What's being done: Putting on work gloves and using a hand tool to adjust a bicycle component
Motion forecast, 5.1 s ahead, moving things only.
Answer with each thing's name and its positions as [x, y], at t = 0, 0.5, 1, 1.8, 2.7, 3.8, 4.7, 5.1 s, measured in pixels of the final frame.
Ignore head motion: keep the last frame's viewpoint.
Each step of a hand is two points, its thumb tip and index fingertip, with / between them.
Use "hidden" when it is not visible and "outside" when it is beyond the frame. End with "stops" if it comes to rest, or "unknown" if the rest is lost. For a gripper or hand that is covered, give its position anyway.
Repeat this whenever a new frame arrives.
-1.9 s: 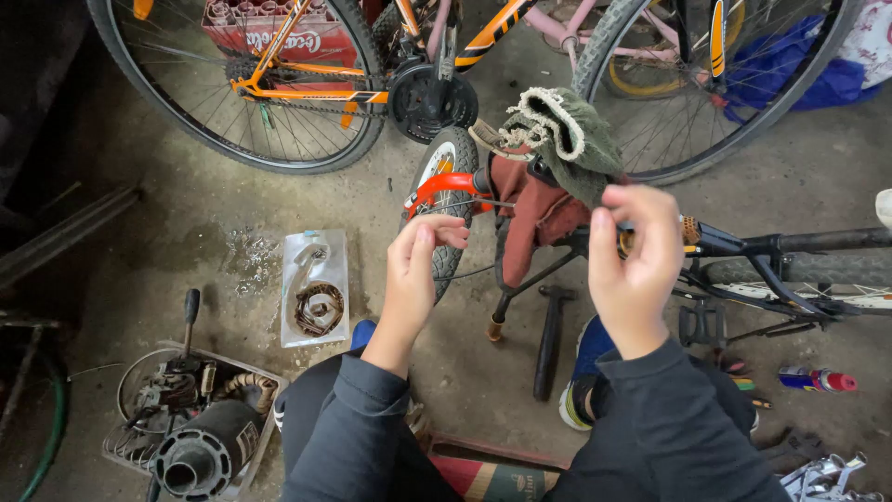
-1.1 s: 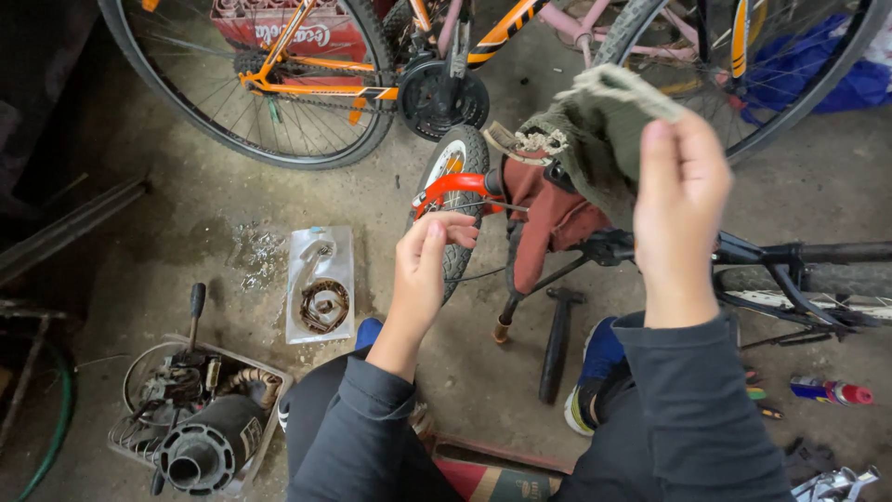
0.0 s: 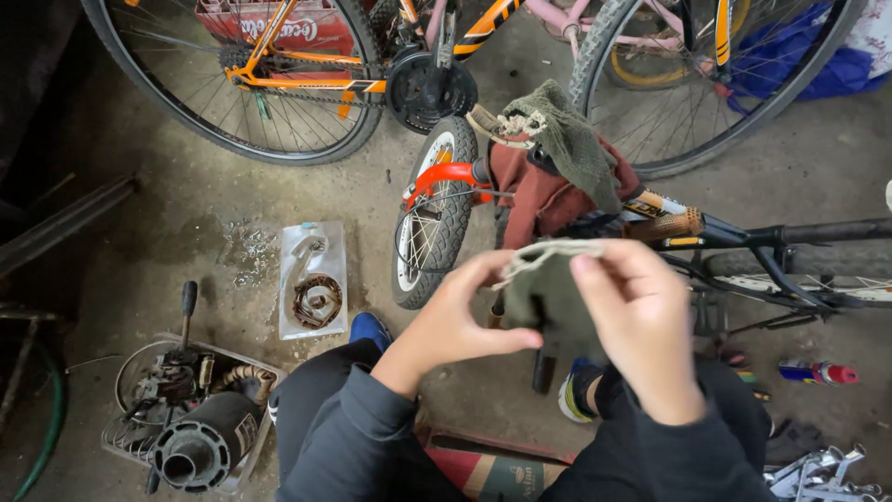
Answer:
green knit work glove: [551, 293] [522, 280] [513, 278] [507, 294] [507, 341] [506, 353] [513, 345] [527, 317]
left hand: [541, 345]/[524, 259] [464, 296]/[497, 264] [500, 290]/[505, 270] [480, 293]/[474, 302] [499, 348]/[503, 346] [502, 348]/[500, 349] [513, 353]/[513, 352] [535, 362]/[532, 363]
right hand: [573, 264]/[571, 257] [550, 251]/[548, 240] [512, 299]/[513, 260] [521, 304]/[528, 300] [523, 358]/[514, 342] [505, 379]/[496, 379] [499, 369]/[485, 368] [538, 312]/[532, 313]

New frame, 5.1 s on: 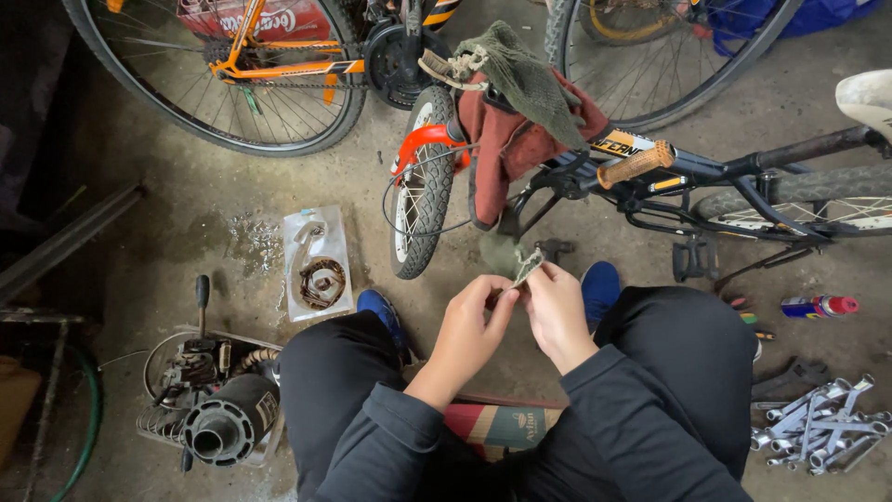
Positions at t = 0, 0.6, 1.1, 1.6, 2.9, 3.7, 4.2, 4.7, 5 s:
green knit work glove: [507, 257] [504, 264] [534, 254] [537, 252] [541, 260] [527, 270] [526, 274] [528, 274] [540, 281]
left hand: [513, 291]/[512, 294] [515, 296]/[518, 299] [525, 301]/[522, 301] [526, 304]/[526, 307] [545, 315]/[544, 302] [548, 326]/[550, 326] [560, 352]/[561, 343] [555, 359]/[559, 340] [541, 356]/[526, 330]
right hand: [520, 254]/[516, 258] [512, 275]/[509, 276] [533, 268]/[522, 255] [531, 276]/[529, 276] [538, 269]/[534, 277] [560, 382]/[533, 382] [558, 251]/[508, 260] [561, 222]/[495, 235] [565, 223]/[500, 218]

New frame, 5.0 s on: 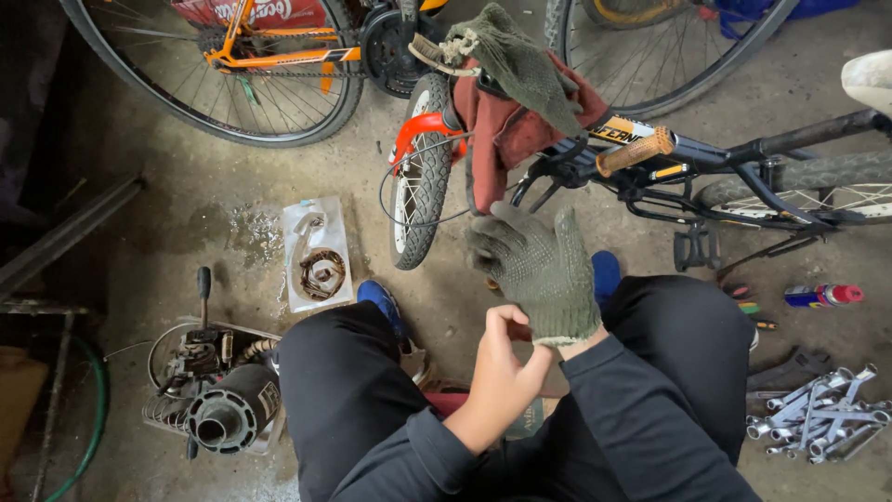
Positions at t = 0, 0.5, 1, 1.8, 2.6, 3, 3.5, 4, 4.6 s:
green knit work glove: [539, 272] [539, 269] [569, 253] [541, 248] [547, 236] [539, 243] [526, 239] [534, 252] [561, 252]
left hand: [541, 347]/[526, 321] [535, 335]/[546, 308] [552, 345]/[555, 345] [542, 339]/[530, 316] [535, 315]/[534, 299] [539, 325]/[537, 299] [565, 310]/[568, 299] [567, 335]/[571, 313] [573, 338]/[586, 303]
right hand: [564, 213]/[499, 209] [574, 213]/[507, 195] [608, 192]/[557, 176] [489, 211]/[524, 164] [481, 221]/[522, 154] [480, 213]/[508, 163] [488, 233]/[502, 185] [484, 248]/[504, 201] [508, 224]/[550, 161]

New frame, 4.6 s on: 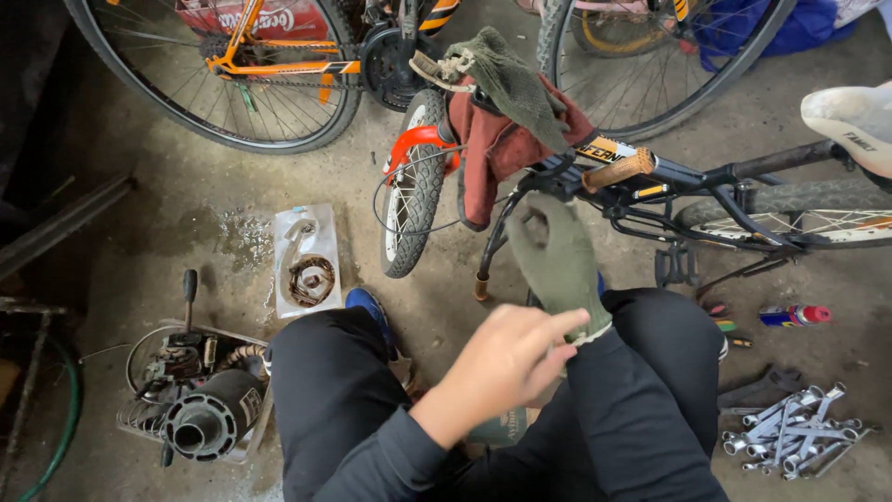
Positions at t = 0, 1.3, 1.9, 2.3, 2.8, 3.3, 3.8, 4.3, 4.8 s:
green knit work glove: [557, 265] [569, 258] [568, 285] [553, 293] [518, 305] [553, 289] [557, 294] [555, 302] [570, 292]
green knit work glove: [516, 88] hidden [446, 251] [450, 272] [452, 275] [476, 272] [475, 270] [445, 286] [479, 280]
right hand: [507, 236]/[551, 178] [543, 210]/[542, 197] [534, 226]/[526, 229] [503, 272]/[512, 231] [456, 279]/[459, 263] [493, 257]/[496, 246] [501, 245]/[505, 243] [476, 286]/[477, 266] [506, 254]/[502, 245]

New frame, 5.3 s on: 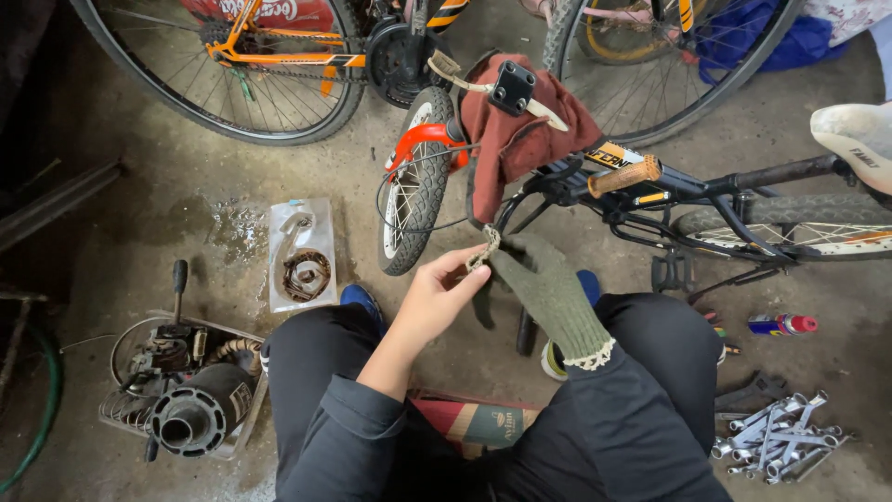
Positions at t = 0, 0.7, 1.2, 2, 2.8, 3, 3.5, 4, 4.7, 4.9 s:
green knit work glove: [553, 297] [549, 302] [538, 304] [542, 305] [549, 300] [540, 303] [541, 300] [533, 309] [511, 315] [504, 321]
green knit work glove: [482, 279] [487, 280] [480, 264] [486, 277] [497, 267] [498, 273] [502, 263] [482, 267] [454, 258] [447, 262]
left hand: [486, 272]/[488, 252] [473, 262]/[480, 252] [474, 271]/[463, 233] [474, 271]/[464, 233] [482, 284]/[471, 239] [489, 278]/[486, 249] [492, 286]/[496, 263] [479, 295]/[483, 290] [443, 274]/[461, 270] [432, 273]/[444, 271]
right hand: [498, 254]/[500, 242] [493, 255]/[506, 253] [481, 271]/[492, 261] [488, 255]/[505, 275] [510, 262]/[519, 269] [506, 265]/[511, 278] [510, 256]/[510, 277] [486, 269]/[491, 269] [462, 288]/[463, 280] [452, 292]/[462, 288]

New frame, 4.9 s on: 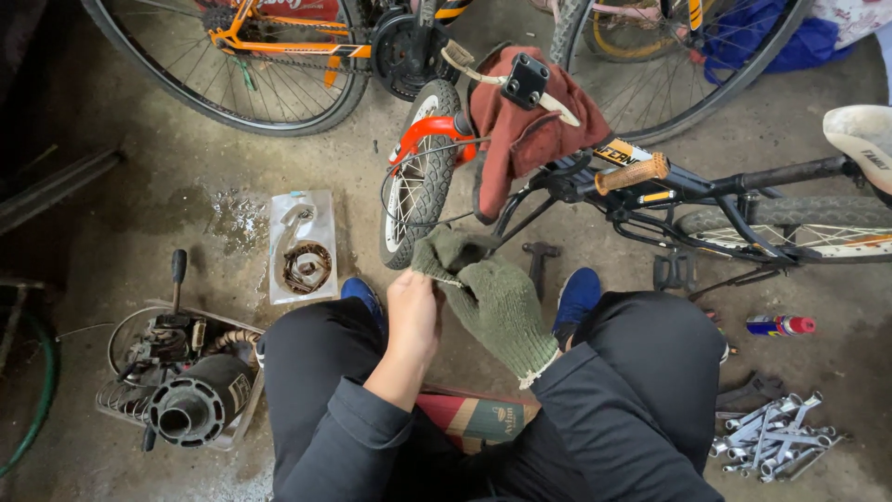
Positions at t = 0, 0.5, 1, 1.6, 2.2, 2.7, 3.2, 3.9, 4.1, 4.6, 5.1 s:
green knit work glove: [502, 312] [495, 317] [489, 323] [488, 323] [486, 321] [488, 330] [491, 339] [496, 333] [506, 308] [520, 310] [489, 335]
green knit work glove: [446, 252] [421, 255] [413, 254] [423, 254] [415, 234] [413, 246] [428, 256] [426, 254] [440, 257] [451, 273] [460, 269]
left hand: [430, 263]/[442, 262] [418, 287]/[422, 258] [406, 249]/[409, 244] [405, 263]/[403, 256] [411, 276]/[403, 267] [442, 210]/[422, 205] [459, 214]/[432, 204] [470, 258]/[441, 208] [482, 272]/[463, 225] [492, 296]/[489, 247] [500, 299]/[505, 253]
right hand: [450, 282]/[461, 279] [441, 287]/[447, 281] [433, 295]/[441, 292] [428, 292]/[438, 296] [427, 293]/[438, 298] [428, 305]/[435, 296] [435, 315]/[432, 290] [438, 317]/[453, 318] [428, 292]/[438, 265] [449, 297]/[459, 276] [438, 315]/[429, 308]

